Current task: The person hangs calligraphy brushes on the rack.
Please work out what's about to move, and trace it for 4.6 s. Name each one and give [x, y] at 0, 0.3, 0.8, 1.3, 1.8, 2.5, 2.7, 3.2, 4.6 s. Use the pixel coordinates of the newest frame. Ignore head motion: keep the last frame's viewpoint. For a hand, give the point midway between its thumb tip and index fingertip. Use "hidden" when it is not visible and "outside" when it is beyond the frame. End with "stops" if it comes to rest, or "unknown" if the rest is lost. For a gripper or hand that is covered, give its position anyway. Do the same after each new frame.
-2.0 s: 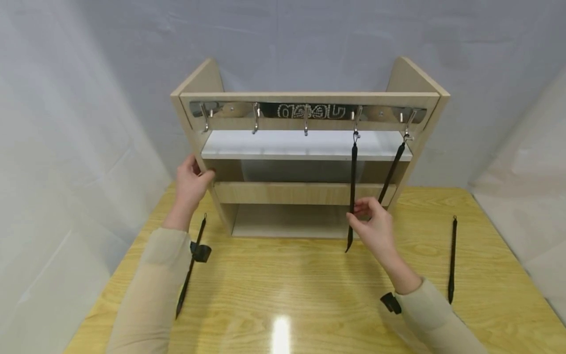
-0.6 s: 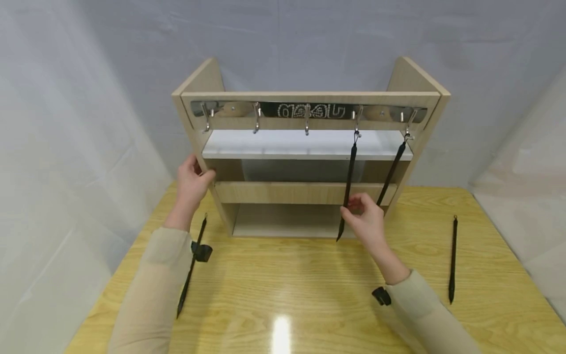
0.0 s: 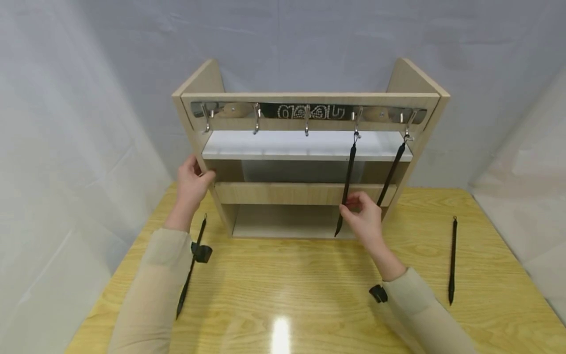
right hand: [334, 202] [334, 201] [334, 202] [334, 202] [336, 205] [350, 210] [355, 211] [365, 213] [389, 221]

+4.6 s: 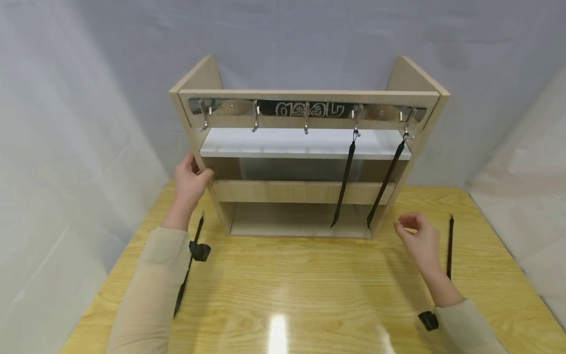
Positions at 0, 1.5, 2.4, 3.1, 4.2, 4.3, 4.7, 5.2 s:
right hand: [387, 220] [428, 236] [443, 245] [441, 248] [436, 246] stops

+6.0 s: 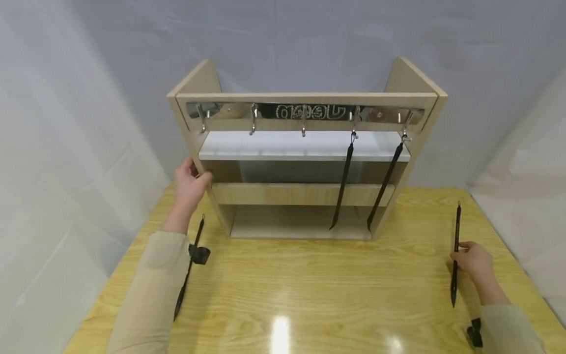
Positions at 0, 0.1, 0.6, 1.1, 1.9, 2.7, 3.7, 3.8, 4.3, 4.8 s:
black calligraphy brush: [455, 255] [456, 253] [451, 240] [439, 229] [418, 222] [389, 219] [359, 217] [356, 216] [345, 214] [334, 212]
right hand: [443, 246] [444, 246] [437, 238] [426, 231] [404, 230] [376, 228] [349, 226] [346, 226] [336, 225] [326, 222]

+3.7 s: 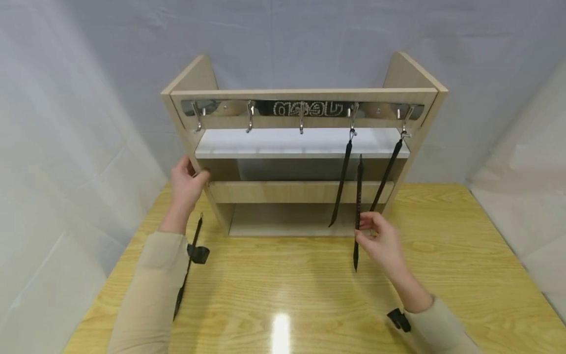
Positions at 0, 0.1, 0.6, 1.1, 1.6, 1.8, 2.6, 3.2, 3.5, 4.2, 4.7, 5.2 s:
black calligraphy brush: [358, 214] [355, 213] [344, 212] [333, 210] [326, 205] [322, 203] [314, 198] [308, 191] stops
right hand: [348, 224] [345, 224] [335, 223] [325, 221] [318, 217] [315, 216] [306, 211] [301, 203] stops

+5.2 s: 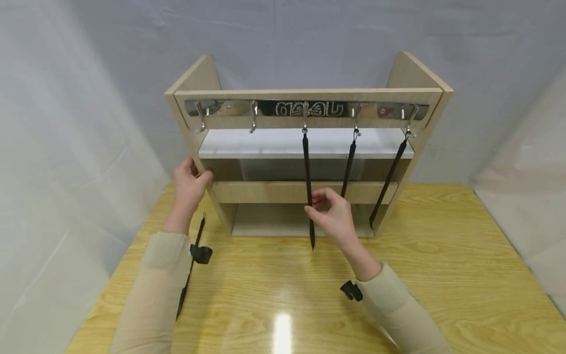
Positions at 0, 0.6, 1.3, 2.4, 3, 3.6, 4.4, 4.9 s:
right hand: [300, 203] [299, 196] [295, 193] [294, 193] [299, 194] [316, 193] [351, 187] [373, 182]

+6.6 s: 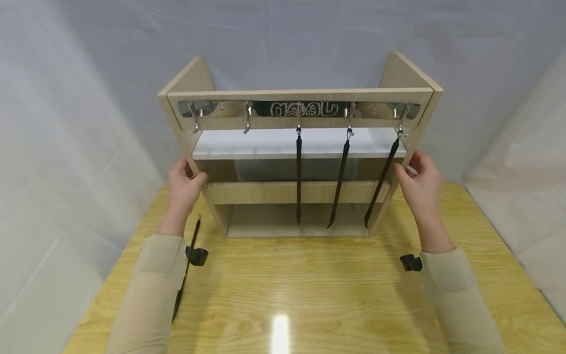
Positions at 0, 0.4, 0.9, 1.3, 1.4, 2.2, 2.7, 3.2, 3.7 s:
left hand: [198, 165] [198, 165] [199, 166] [192, 182] [190, 188] [174, 214] [165, 226] [152, 234] [141, 246]

